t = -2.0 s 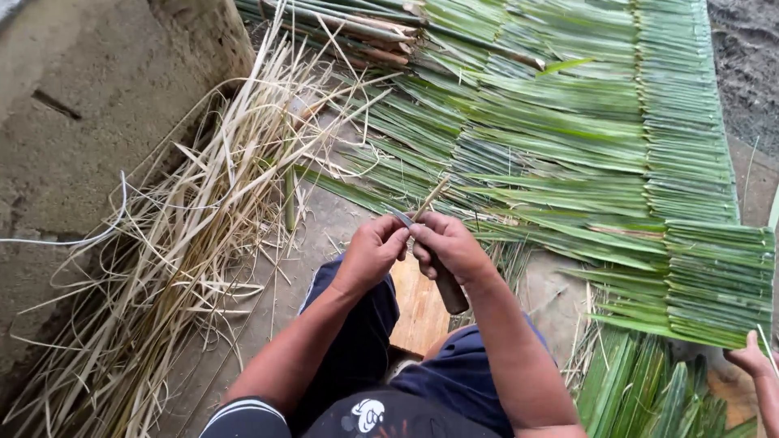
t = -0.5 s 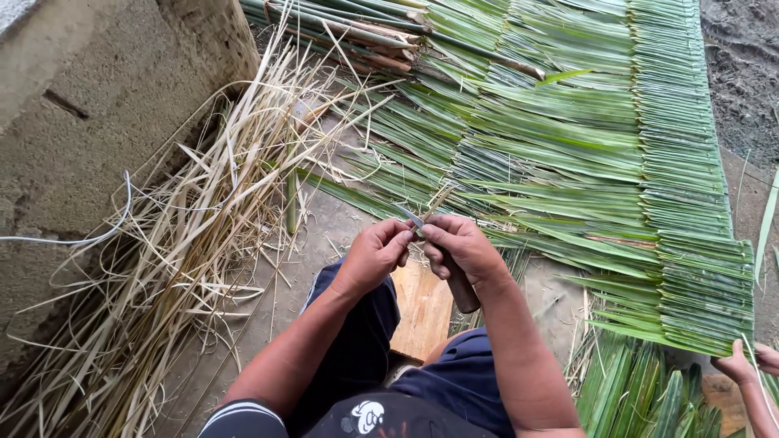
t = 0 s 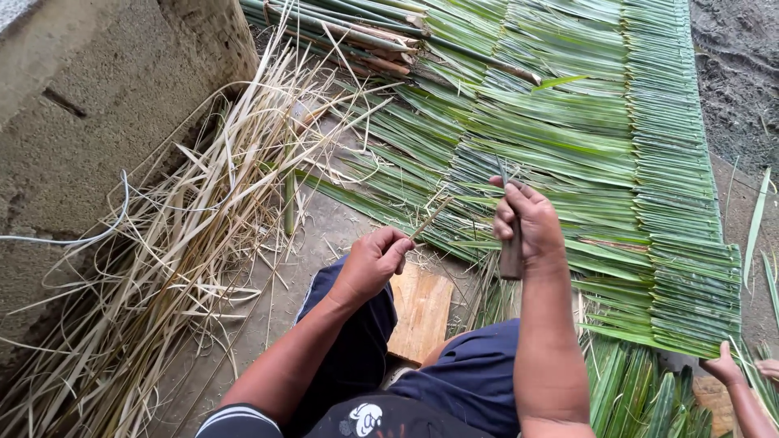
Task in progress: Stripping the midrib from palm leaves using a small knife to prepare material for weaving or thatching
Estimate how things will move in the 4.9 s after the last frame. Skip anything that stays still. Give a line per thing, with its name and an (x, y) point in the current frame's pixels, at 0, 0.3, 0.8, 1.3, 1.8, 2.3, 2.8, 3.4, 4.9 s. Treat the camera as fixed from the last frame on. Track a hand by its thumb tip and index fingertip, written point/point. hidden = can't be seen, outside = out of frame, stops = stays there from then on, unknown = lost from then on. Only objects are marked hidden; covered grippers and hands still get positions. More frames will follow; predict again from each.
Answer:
small wooden-handled knife: (510, 229) (447, 273) (456, 261) (520, 222) (449, 271) (478, 237) (454, 263) (497, 224) (436, 273)
right hand: (500, 192)/(489, 183) (423, 235)/(413, 220) (435, 224)/(429, 222) (517, 183)/(504, 175) (423, 237)/(411, 225) (472, 195)/(459, 183) (431, 228)/(417, 220) (492, 188)/(477, 172) (418, 233)/(407, 221)

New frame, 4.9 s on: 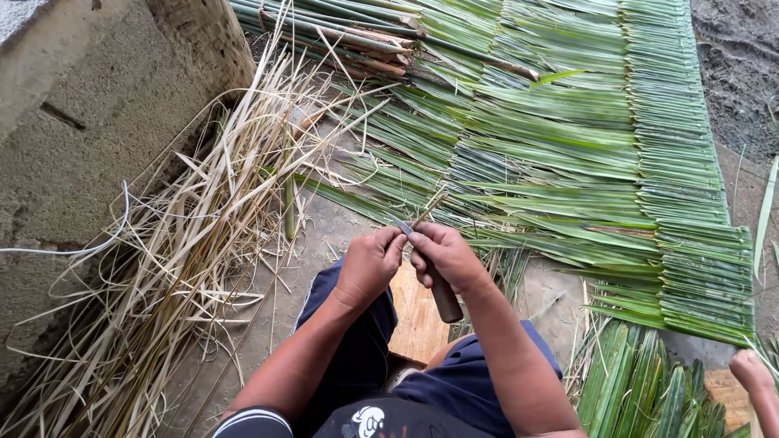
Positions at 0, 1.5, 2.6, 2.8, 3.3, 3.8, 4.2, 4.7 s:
small wooden-handled knife: (433, 275) (458, 249) (433, 269) (446, 257) (437, 267) (446, 259) (458, 257) (451, 256)
right hand: (414, 235)/(403, 223) (444, 208)/(440, 207) (409, 235)/(402, 234) (446, 210)/(436, 215) (414, 230)/(407, 226) (434, 210)/(432, 222) (444, 218)/(436, 196) (431, 220)/(427, 213)

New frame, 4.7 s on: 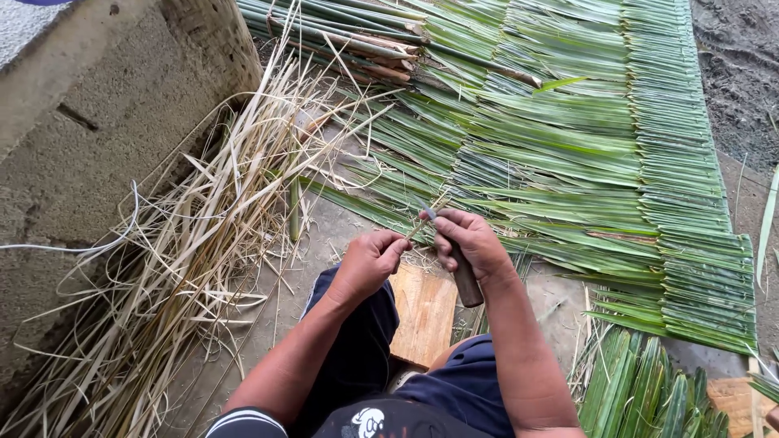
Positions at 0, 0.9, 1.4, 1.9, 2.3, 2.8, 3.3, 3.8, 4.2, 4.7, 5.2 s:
small wooden-handled knife: (456, 258) (464, 259) (477, 269) (477, 288) (487, 275) (465, 288) (462, 287) (543, 250) (472, 287) (472, 285) (480, 285)
long thin green palm strip: (410, 236) (417, 226) (441, 228) (436, 258) (437, 276) (431, 255) (434, 260) (419, 275) (441, 257) stops
left hand: (404, 241)/(412, 246) (401, 245)/(420, 231) (440, 232)/(448, 226) (435, 260)/(441, 258) (433, 290)/(434, 290) (425, 257)/(428, 257) (432, 257)/(430, 258) (413, 272)/(416, 276) (435, 251)/(438, 254) (440, 249)/(440, 246) (436, 255)/(438, 255)
right hand: (437, 222)/(433, 215) (453, 220)/(444, 197) (463, 238)/(448, 214) (457, 264)/(435, 242) (474, 239)/(458, 235) (448, 250)/(433, 229) (445, 259)/(430, 236) (534, 211)/(522, 191) (457, 257)/(439, 238) (456, 253)/(439, 237) (458, 248)/(447, 241)

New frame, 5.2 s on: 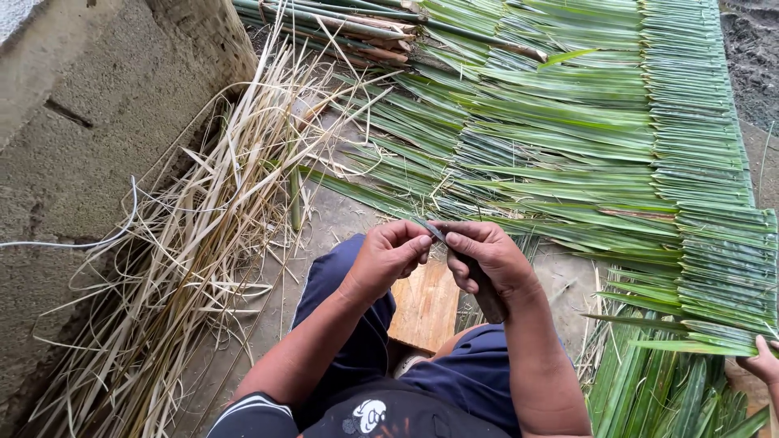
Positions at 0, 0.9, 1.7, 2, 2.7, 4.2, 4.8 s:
small wooden-handled knife: (472, 269) (481, 274) (471, 272) (500, 252) (481, 239) (432, 222) (432, 230)
long thin green palm strip: (435, 238) (436, 254) (433, 243) (418, 244) (422, 247) (325, 286) (327, 294)
left hand: (428, 240)/(430, 239) (434, 253)/(436, 260) (428, 243)/(431, 248) (413, 243)/(418, 244) (409, 265)/(415, 254) (398, 238)/(409, 220) (407, 243)/(419, 229)
right hand: (449, 232)/(438, 225) (459, 244)/(442, 228) (457, 235)/(442, 211) (493, 211)/(485, 187) (459, 213)/(465, 195) (422, 219)/(427, 234) (417, 235)/(429, 238)

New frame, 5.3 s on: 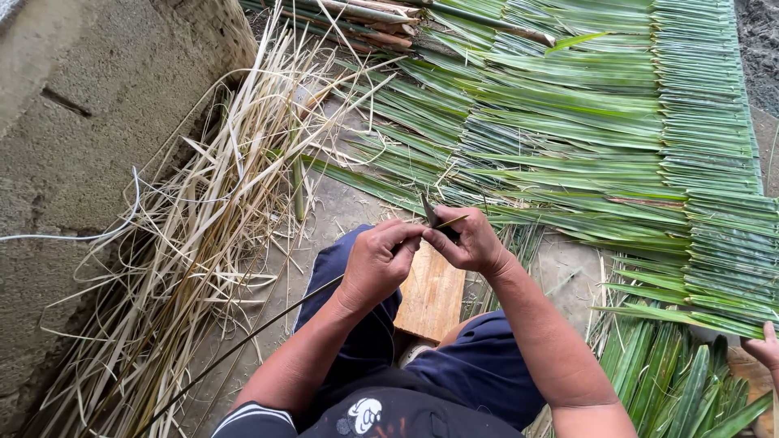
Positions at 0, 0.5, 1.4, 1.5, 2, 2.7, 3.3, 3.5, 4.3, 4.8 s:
small wooden-handled knife: (441, 226) (440, 235) (430, 235) (434, 234) (438, 234) (433, 232) (424, 238) (424, 239) (424, 241) (431, 227)
long thin green palm strip: (336, 281) (337, 281) (338, 281) (336, 282) (338, 279) (339, 278) (332, 285) (333, 284) (299, 294) (413, 221)
left hand: (419, 238)/(430, 229) (416, 242)/(426, 237) (411, 241)/(420, 238) (411, 239)/(420, 236) (415, 241)/(423, 236) (408, 240)/(416, 239) (407, 247)/(416, 241) (407, 247)/(416, 242) (400, 251)/(412, 247) (403, 232)/(418, 213)
right hand: (424, 232)/(441, 236) (423, 240)/(440, 242) (414, 238)/(426, 245) (415, 239)/(428, 244) (423, 237)/(440, 243) (415, 235)/(435, 245) (413, 242)/(431, 250) (413, 241)/(429, 252) (408, 243)/(428, 251) (407, 238)/(430, 238)

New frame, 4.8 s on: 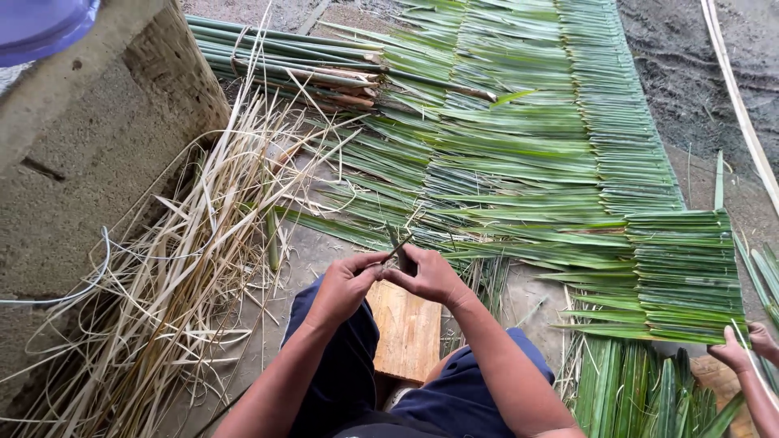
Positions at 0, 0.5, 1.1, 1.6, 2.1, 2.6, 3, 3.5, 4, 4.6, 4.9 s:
small wooden-handled knife: (404, 259) (392, 310) (384, 348) stops
long thin green palm strip: (387, 257) (382, 247) (410, 259) (416, 250) (401, 254) (406, 248) (434, 211) (418, 229) (412, 233) stops
left hand: (379, 268)/(392, 249) (380, 263)/(392, 239) (423, 244)/(434, 223) (444, 212)/(455, 193) (431, 203)/(437, 189) (453, 187)/(450, 201) (440, 164)/(428, 197) (400, 157)/(405, 189) (396, 157)/(408, 190) (434, 171)/(430, 204) (410, 162)/(416, 195)
right hand: (383, 273)/(404, 272) (391, 327)/(391, 314) (444, 215)/(433, 204) (475, 187)/(473, 180) (450, 204)/(452, 196) (469, 211)/(471, 203) (443, 225)/(444, 220) (484, 224)/(481, 224) (411, 238)/(416, 230) (429, 227)/(435, 221) (419, 233)/(425, 226)

